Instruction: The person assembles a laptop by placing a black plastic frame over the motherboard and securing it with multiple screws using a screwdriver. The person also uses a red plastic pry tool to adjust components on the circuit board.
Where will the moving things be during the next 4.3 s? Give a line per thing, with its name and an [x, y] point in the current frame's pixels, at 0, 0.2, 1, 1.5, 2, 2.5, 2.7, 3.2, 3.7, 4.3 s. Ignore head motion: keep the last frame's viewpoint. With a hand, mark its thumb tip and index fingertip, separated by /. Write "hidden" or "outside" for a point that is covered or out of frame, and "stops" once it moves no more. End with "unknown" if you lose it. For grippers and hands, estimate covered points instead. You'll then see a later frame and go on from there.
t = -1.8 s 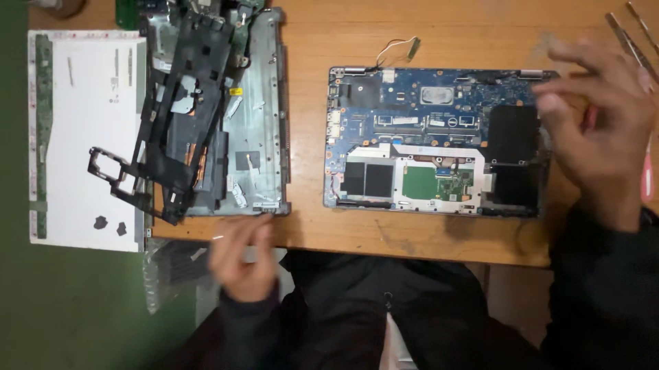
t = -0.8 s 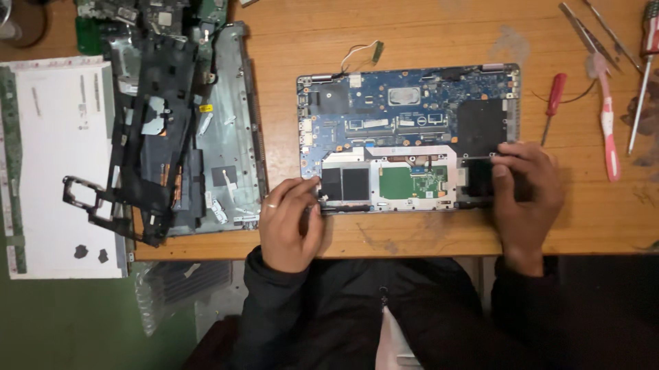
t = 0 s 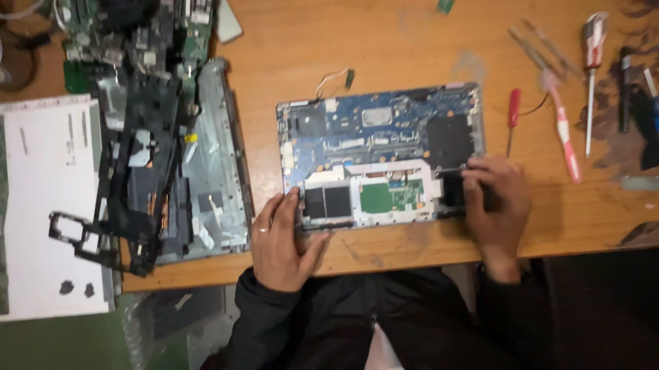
left hand: [321, 231]/[293, 194] [323, 234]/[295, 198] [303, 246]/[294, 230] [306, 235]/[291, 221] [182, 246]/[161, 244] [155, 241]/[120, 236] [153, 241]/[126, 237] [154, 241]/[125, 236] [152, 233]/[129, 232] [148, 195]/[143, 190]
right hand: [468, 176]/[468, 174] [488, 189]/[488, 182] [490, 189]/[489, 183] [485, 191]/[484, 189] [469, 197]/[470, 196] stops

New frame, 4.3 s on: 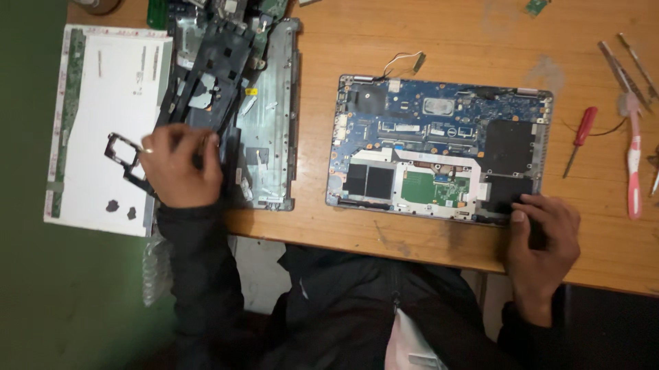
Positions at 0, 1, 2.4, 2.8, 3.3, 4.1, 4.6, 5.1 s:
large screwdriver with stars-and-stripes handle: [656, 183] [656, 183] [656, 183] [656, 183] outside outside outside [658, 276]
left hand: [210, 141]/[207, 135] [253, 197]/[250, 191] [272, 189]/[268, 188] [254, 188]/[249, 184] [293, 229]/[295, 224] [382, 190]/[387, 193] [419, 196]/[427, 195] [422, 200]/[427, 200]
right hand: [519, 210]/[519, 211] [517, 211]/[516, 209] [515, 210]/[516, 207] [522, 209]/[523, 209] outside outside/[655, 185] [511, 222]/[505, 211] [506, 230]/[497, 222]

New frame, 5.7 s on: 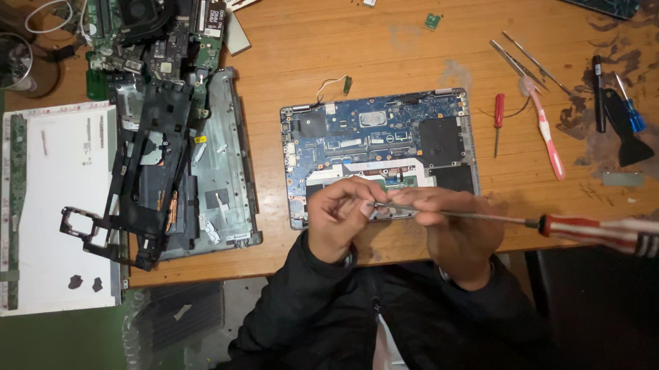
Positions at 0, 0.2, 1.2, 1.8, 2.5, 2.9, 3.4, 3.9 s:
large screwdriver with stars-and-stripes handle: [537, 223] [533, 219] [507, 127] [328, 60] [317, 64] [309, 63] [302, 69] [288, 63]
left hand: [369, 204]/[374, 199] [370, 203]/[375, 197] [322, 184]/[325, 170] [267, 113]/[265, 101] [269, 113]/[268, 101] [281, 107]/[279, 99] [304, 122]/[299, 111] [299, 113]/[300, 102]
right hand: [421, 217]/[426, 204] [422, 212]/[427, 202] [412, 144]/[407, 152] [305, 97]/[312, 99] [300, 102]/[310, 101] [297, 103]/[314, 100] [289, 110]/[318, 104] [294, 108]/[307, 91]

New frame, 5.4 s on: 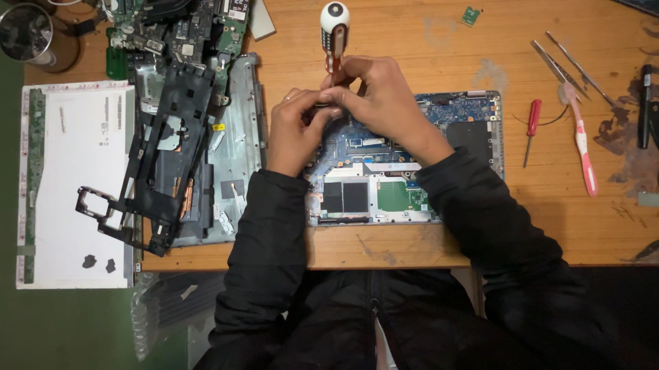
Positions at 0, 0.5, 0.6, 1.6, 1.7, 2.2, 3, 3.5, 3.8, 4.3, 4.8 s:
large screwdriver with stars-and-stripes handle: [336, 62] [329, 69] [329, 69] [338, 63] [337, 63] [325, 71] [514, 60] [554, 174] [550, 192] [547, 211] [542, 204]
left hand: [330, 110]/[330, 98] [326, 105]/[328, 97] [325, 106]/[328, 97] [317, 109]/[323, 102] [318, 109]/[326, 99] [324, 110]/[331, 98] [125, 202]/[123, 190] [163, 257]/[163, 249] [193, 240]/[191, 233] [204, 231]/[198, 226] [209, 234]/[204, 230]
right hand: [325, 93]/[332, 86] [318, 97]/[331, 83] [317, 98]/[331, 82] [320, 89]/[344, 86] [320, 91]/[345, 86] [332, 93]/[335, 88] [496, 78]/[498, 81] [560, 187]/[548, 198] [546, 196]/[542, 214] [524, 206]/[523, 215] [528, 200]/[527, 210]

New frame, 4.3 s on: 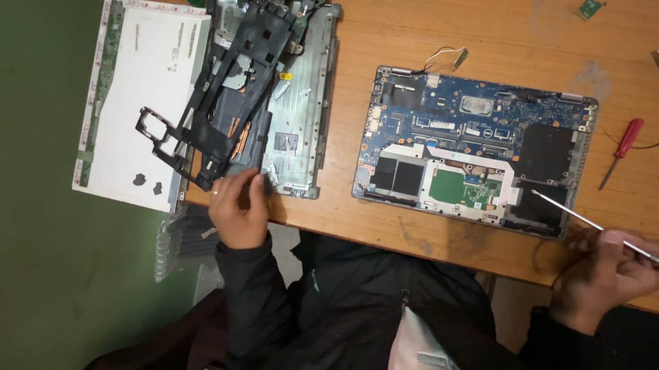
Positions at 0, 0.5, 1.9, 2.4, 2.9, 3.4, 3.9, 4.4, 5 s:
large screwdriver with stars-and-stripes handle: [633, 248] [628, 239] outside outside outside outside outside outside outside
left hand: [258, 176]/[254, 170] [262, 181]/[258, 176] [262, 173]/[259, 167] [264, 171]/[263, 166] [275, 171]/[273, 167] [252, 165]/[250, 166] [268, 183]/[270, 177] [267, 190]/[280, 180] [305, 200]/[304, 191]
right hand: [606, 236]/[599, 245] [611, 230]/[605, 240] outside outside outside/[650, 247] outside/[647, 247] outside/[644, 243] outside/[648, 254] outside

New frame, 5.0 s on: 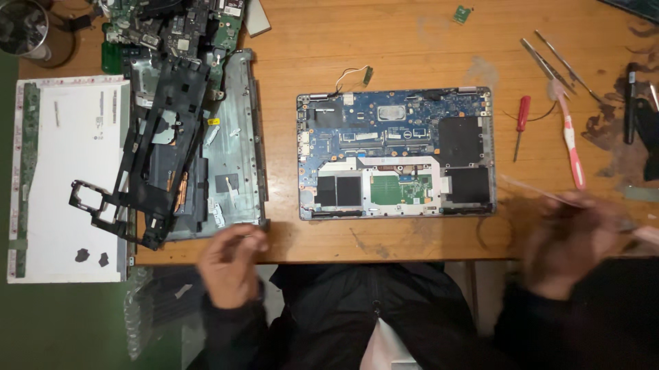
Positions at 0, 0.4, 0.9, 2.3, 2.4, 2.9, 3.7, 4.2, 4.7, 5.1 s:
large screwdriver with stars-and-stripes handle: [613, 219] [496, 258] [508, 258] [507, 264] [509, 264] [513, 253] [517, 253] [528, 231] [532, 209] [530, 209]
left hand: [252, 238]/[250, 230] [359, 228]/[364, 229] [365, 226]/[369, 224] [363, 207]/[375, 216] [366, 206]/[375, 213] [375, 198]/[384, 207] [377, 193]/[387, 201] [355, 187]/[367, 184] [185, 237]/[195, 221] [202, 228]/[195, 211]
right hand: [605, 207]/[580, 214] [458, 262]/[445, 249] [468, 264]/[453, 249] [463, 262]/[455, 247] [463, 262]/[456, 246] [465, 234]/[459, 233] [459, 240]/[464, 221] [479, 227]/[475, 210] [489, 205]/[481, 198] [491, 203]/[483, 199]

